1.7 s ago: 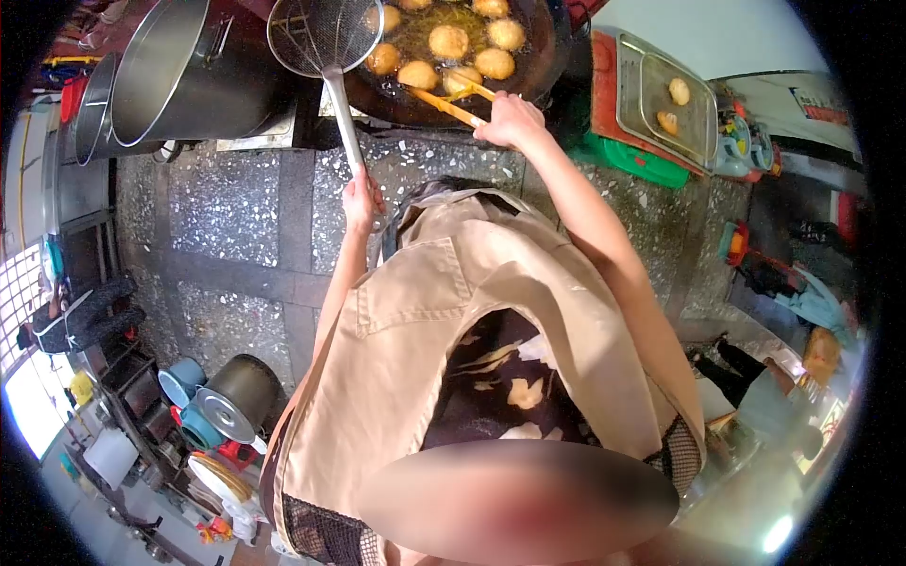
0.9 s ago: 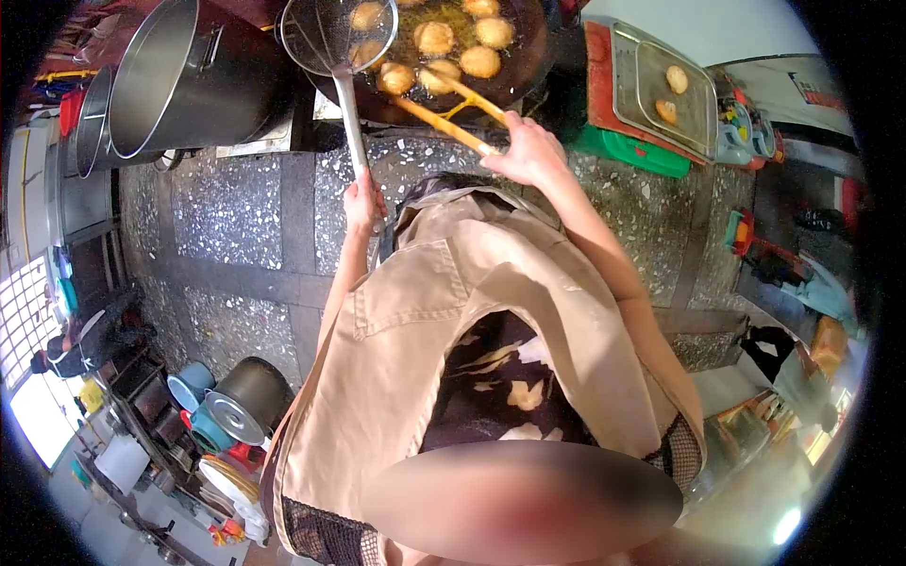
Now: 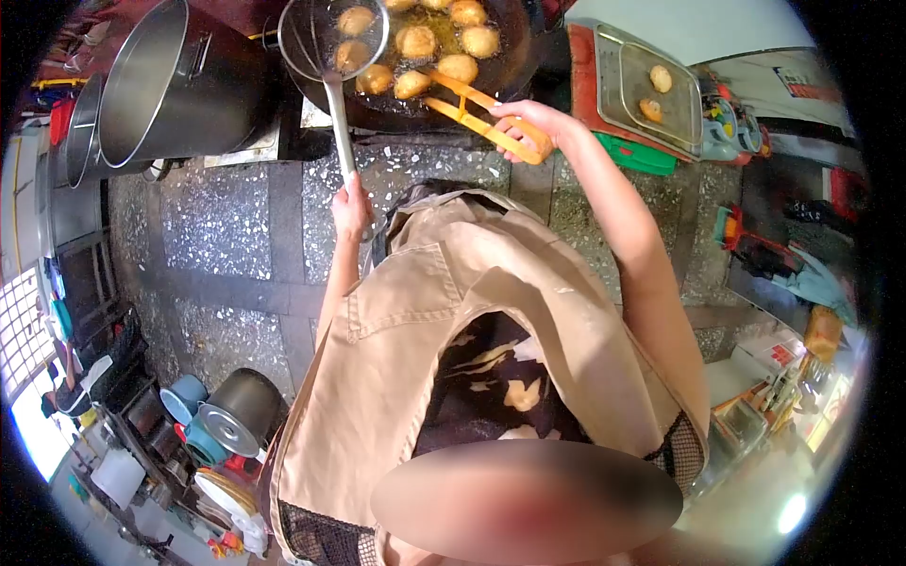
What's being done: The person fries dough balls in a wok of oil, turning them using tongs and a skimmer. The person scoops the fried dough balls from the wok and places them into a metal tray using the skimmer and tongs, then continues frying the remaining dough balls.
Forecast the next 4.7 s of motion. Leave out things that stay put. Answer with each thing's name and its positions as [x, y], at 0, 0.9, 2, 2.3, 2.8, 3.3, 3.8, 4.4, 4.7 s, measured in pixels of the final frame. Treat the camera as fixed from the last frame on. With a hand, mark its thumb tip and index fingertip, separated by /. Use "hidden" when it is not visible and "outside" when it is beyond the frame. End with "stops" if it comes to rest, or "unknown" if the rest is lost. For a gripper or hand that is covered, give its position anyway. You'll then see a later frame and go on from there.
wire skimmer with metal handle: [334, 82] [366, 82] [369, 77] [369, 76] [369, 78] [369, 77] [343, 78] [307, 88] [307, 87]
bamboo tongs: [478, 110] [514, 84] [489, 90] [488, 90] [484, 93] [482, 96] [482, 95] [453, 17] [449, 8]
golden fried dough ball: [457, 68] [457, 68] [460, 80] [457, 80] [454, 84] [451, 85] [449, 85] [445, 77] [445, 77]
left hand: [353, 174]/[365, 196] [356, 178]/[347, 204] [357, 177]/[346, 200] [356, 178]/[345, 199] [357, 177]/[346, 200] [357, 177]/[345, 198] [350, 184]/[344, 203] [339, 182]/[350, 204] [346, 193]/[359, 213]
right hand: [490, 113]/[495, 136] [539, 134]/[565, 95] [526, 115]/[532, 89] [521, 119]/[532, 91] [519, 121]/[528, 95] [516, 122]/[525, 102] [516, 124]/[525, 102] [478, 54]/[495, 15] [471, 32]/[478, 1]

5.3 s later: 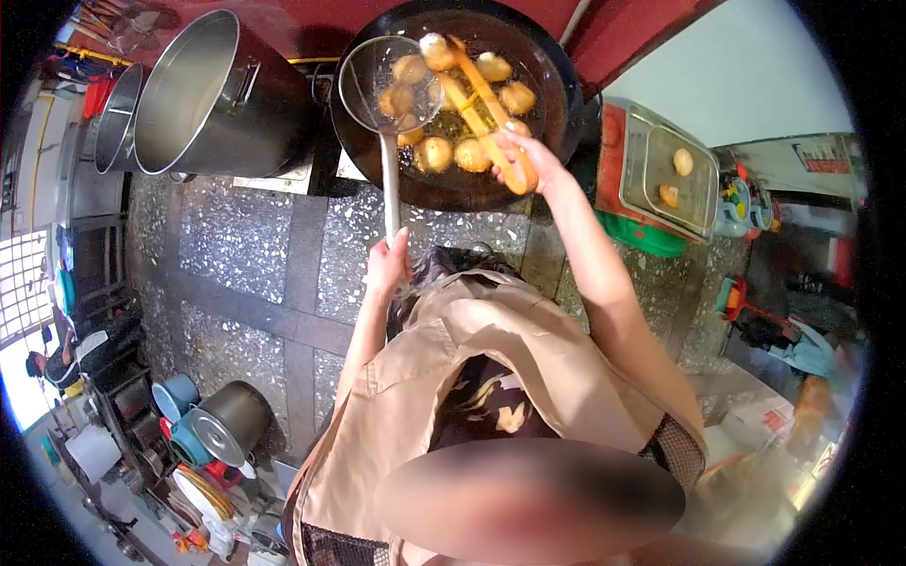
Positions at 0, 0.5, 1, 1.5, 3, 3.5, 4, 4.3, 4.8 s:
wire skimmer with metal handle: [388, 134] [400, 154] [400, 150] [425, 143] [456, 152] [468, 153] stops
bamboo tongs: [484, 113] [484, 195] [514, 186] [674, 211] [675, 197] [687, 200] [674, 190] [663, 215] [663, 178]
pale fried dough ball: [682, 161] [682, 161] [682, 161] [682, 161] [682, 161] [683, 155] [668, 158] [671, 159] [678, 142]
golden fried dough ball: [437, 52] [424, 113] [420, 114] [433, 108] [450, 110] [461, 111] stops
left hand: [404, 230]/[404, 253] [413, 255]/[407, 267] [407, 249]/[399, 262] [451, 240]/[447, 252] [478, 215]/[476, 230] [486, 213]/[485, 234] [481, 213]/[477, 230] [480, 214]/[478, 231] [486, 216]/[485, 232]
right hand: [503, 131]/[488, 140] [522, 217]/[480, 233] [501, 236]/[511, 224] [667, 218]/[653, 224] [676, 227]/[694, 212] [690, 209]/[680, 218] [674, 212]/[668, 216] [664, 227]/[651, 233] [657, 188]/[649, 195]

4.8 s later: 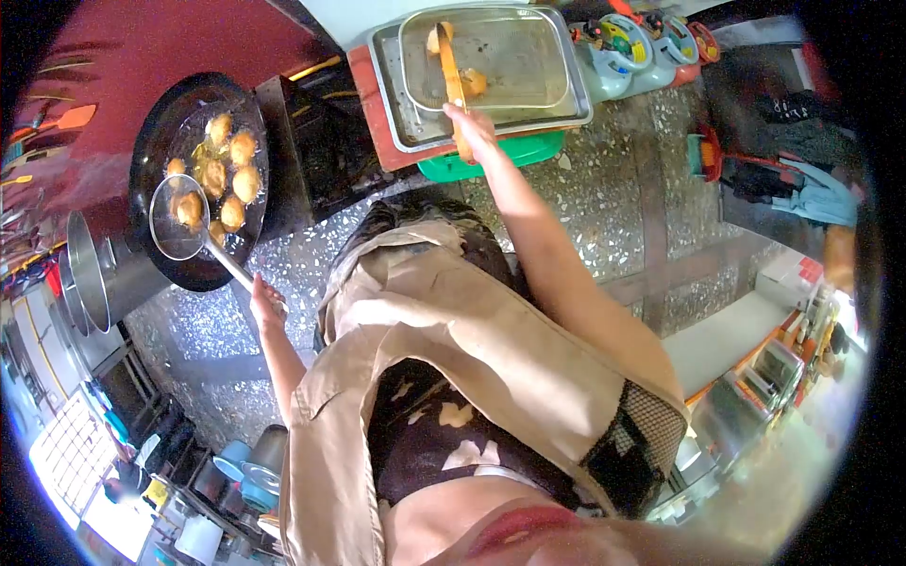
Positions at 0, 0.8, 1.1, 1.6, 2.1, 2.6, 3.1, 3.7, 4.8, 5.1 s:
wire skimmer with metal handle: [204, 239] [205, 241] [190, 250] [163, 265] [160, 265] [172, 269] [203, 268] [209, 264] [204, 272] [205, 271]
bamboo tongs: [454, 91] [440, 84] [432, 81] [249, 243] [237, 256] [241, 240] [249, 228] [201, 201] [180, 208] [240, 199]
pale fried dough ball: [440, 38] [427, 43] [407, 34] [204, 239] [216, 251] [215, 250] [225, 241] hidden hidden hidden
golden fried dough ball: [188, 208] [187, 207] [172, 222] [147, 240] [145, 239] [161, 241] [201, 235] [212, 236] [204, 248] [206, 243]
golden fried dough ball: hidden hidden hidden hidden hidden hidden hidden [151, 252] [134, 250] [165, 229]
left hand: [256, 273]/[263, 285] [258, 276]/[267, 286] [261, 284]/[271, 294] [223, 304]/[231, 313] [217, 310]/[223, 319] [226, 326]/[232, 335] [240, 347]/[242, 358] [233, 340]/[232, 351] stops
right hand: [446, 110]/[452, 120] [430, 104]/[444, 110] [429, 114]/[441, 112] [274, 266]/[277, 236] [267, 271]/[252, 232] [265, 255]/[268, 218] [277, 236]/[272, 199] [226, 219]/[224, 173] [186, 212]/[204, 204] [252, 197]/[264, 206]

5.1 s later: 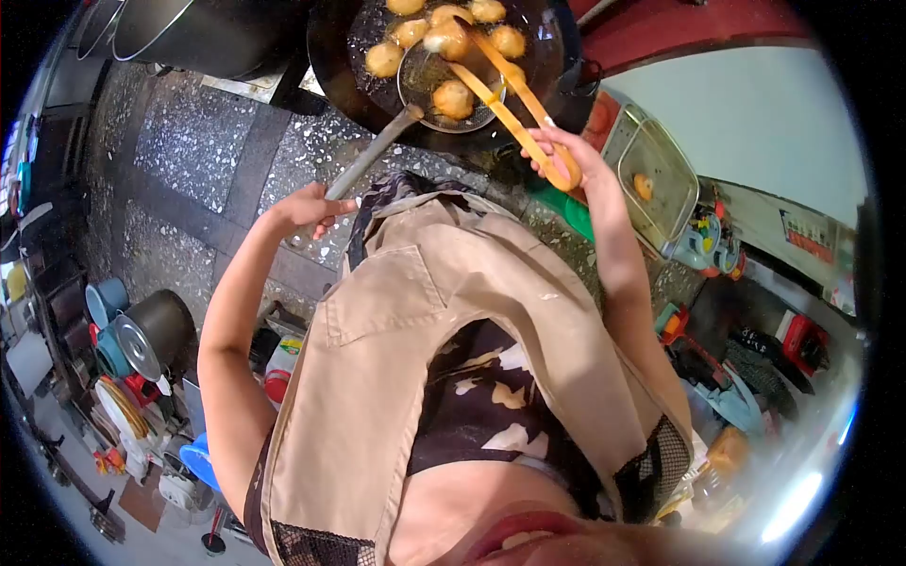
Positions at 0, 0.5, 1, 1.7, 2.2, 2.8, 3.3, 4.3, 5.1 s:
bamboo tongs: [515, 108] [520, 144] [541, 135] [547, 147] [538, 138] [545, 113] [548, 120] [509, 159] [500, 148]
golden fried dough ball: [446, 40] [495, 82] [493, 82] [498, 81] [489, 74] [498, 66] [490, 77] stops
right hand: [544, 127]/[523, 135] [554, 173]/[513, 184] [547, 194]/[567, 170] [582, 196]/[590, 159] [547, 189]/[573, 160] [589, 152]/[586, 124] [571, 186]/[598, 146] [536, 190]/[508, 195] [517, 178]/[501, 186]

